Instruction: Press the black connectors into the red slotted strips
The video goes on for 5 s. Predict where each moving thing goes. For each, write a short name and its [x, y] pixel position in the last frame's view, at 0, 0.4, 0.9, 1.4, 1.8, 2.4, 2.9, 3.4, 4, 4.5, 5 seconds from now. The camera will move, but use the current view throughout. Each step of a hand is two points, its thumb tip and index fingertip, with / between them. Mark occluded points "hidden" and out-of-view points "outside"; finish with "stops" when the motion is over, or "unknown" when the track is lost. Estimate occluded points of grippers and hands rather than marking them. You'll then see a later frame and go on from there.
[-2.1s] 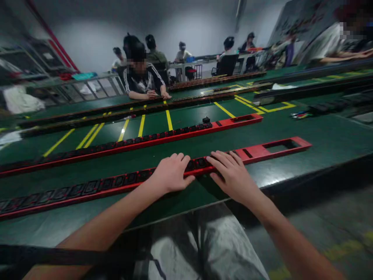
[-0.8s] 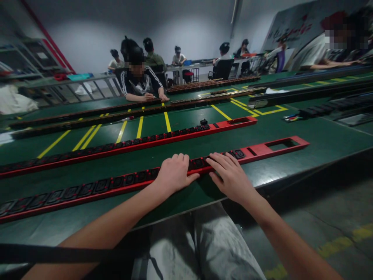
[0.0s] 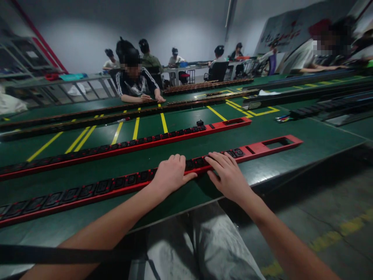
left hand: [197, 173]/[185, 164] [197, 172]/[185, 164] [196, 172]/[185, 164] [197, 173]/[185, 165] [197, 173]/[186, 164] [195, 173]/[199, 155] [196, 173]/[198, 157] [196, 173]/[199, 157] [196, 173]/[199, 157] [196, 174]/[197, 159] [196, 173]/[197, 160]

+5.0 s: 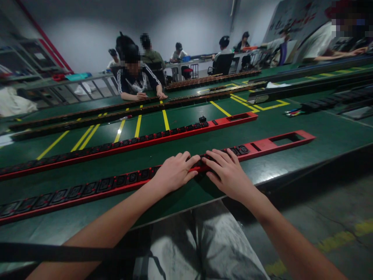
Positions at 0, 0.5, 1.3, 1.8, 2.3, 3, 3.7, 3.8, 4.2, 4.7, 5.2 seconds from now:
red slotted strip with black connectors: [142, 177] [142, 178] [150, 175] stops
left hand: [197, 172]/[198, 159] [197, 172]/[199, 158] [199, 169]/[194, 161] [195, 171]/[184, 163] stops
right hand: [209, 171]/[202, 161] [209, 171]/[202, 161] [210, 170]/[205, 158] [208, 177]/[197, 165] [204, 177]/[195, 165] stops

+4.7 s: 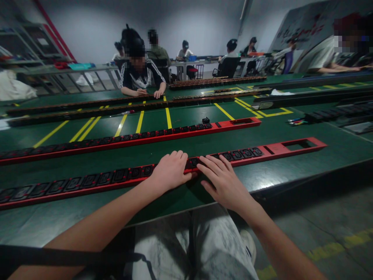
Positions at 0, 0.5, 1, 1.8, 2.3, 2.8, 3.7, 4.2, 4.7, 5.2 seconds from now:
left hand: [194, 172]/[185, 163] [194, 172]/[185, 163] [194, 172]/[185, 163] [193, 172]/[185, 163] [192, 172]/[185, 163] [194, 172]/[191, 158] [194, 172]/[195, 153] [194, 172]/[193, 154] [187, 177]/[178, 163] [151, 174]/[136, 166]
right hand: [204, 180]/[197, 166] [204, 180]/[196, 166] [204, 180]/[197, 166] [204, 180]/[196, 166] [204, 180]/[196, 165] [203, 180]/[195, 165] [204, 180]/[196, 166] [203, 180]/[196, 165] [203, 180]/[196, 165] [201, 166]/[196, 153]

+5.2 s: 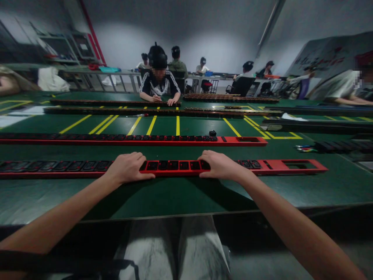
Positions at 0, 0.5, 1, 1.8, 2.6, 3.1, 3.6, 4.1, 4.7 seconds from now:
red slotted strip with black connectors: [156, 167] [157, 155] stops
left hand: [154, 174]/[142, 165] [165, 161]/[153, 152] [182, 159]/[176, 152] [179, 161]/[181, 149] [179, 162]/[181, 149] [179, 162]/[184, 149] [179, 162]/[184, 150] [179, 162]/[183, 152] [179, 162]/[180, 152]
right hand: [201, 175]/[198, 162] [206, 163]/[203, 152] [192, 147]/[195, 153] [192, 150]/[195, 154] stops

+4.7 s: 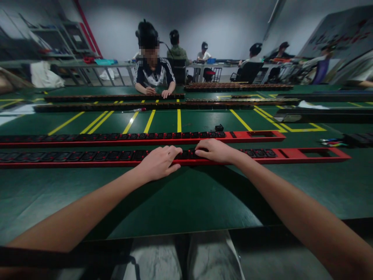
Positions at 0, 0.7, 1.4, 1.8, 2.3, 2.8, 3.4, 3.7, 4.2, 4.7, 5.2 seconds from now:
red slotted strip with black connectors: [157, 157] [157, 157] [157, 157] [162, 159] stops
left hand: [180, 164]/[181, 152] [180, 164]/[180, 154] [180, 163]/[180, 154] [180, 165]/[177, 150] [181, 165]/[174, 155] stops
right hand: [195, 152]/[195, 154] [195, 152]/[196, 153] [194, 167]/[194, 154] [206, 169]/[207, 156] [205, 154]/[211, 157] [208, 155]/[210, 157] [204, 147]/[208, 152] [199, 154]/[199, 156] stops

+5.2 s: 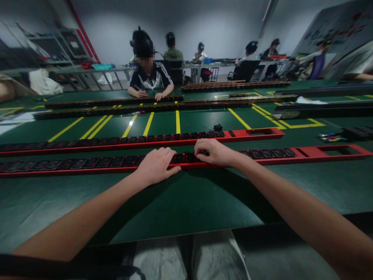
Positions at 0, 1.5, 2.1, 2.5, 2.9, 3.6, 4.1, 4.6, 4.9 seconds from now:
red slotted strip with black connectors: [164, 161] [153, 162] [151, 161] [152, 160] [151, 161] [146, 161] stops
left hand: [181, 166]/[176, 156] [180, 166]/[175, 156] [181, 166]/[175, 155] [181, 167]/[175, 157] [179, 167]/[171, 155] [170, 166]/[163, 156] [169, 163]/[168, 154] [167, 160]/[170, 154] [168, 160]/[169, 153]
right hand: [199, 155]/[198, 158] [197, 154]/[197, 157] [198, 154]/[196, 157] [199, 154]/[196, 158] [197, 155]/[196, 158] [191, 152]/[189, 155] [188, 154]/[187, 156] [182, 153]/[186, 156] [175, 156]/[176, 158]

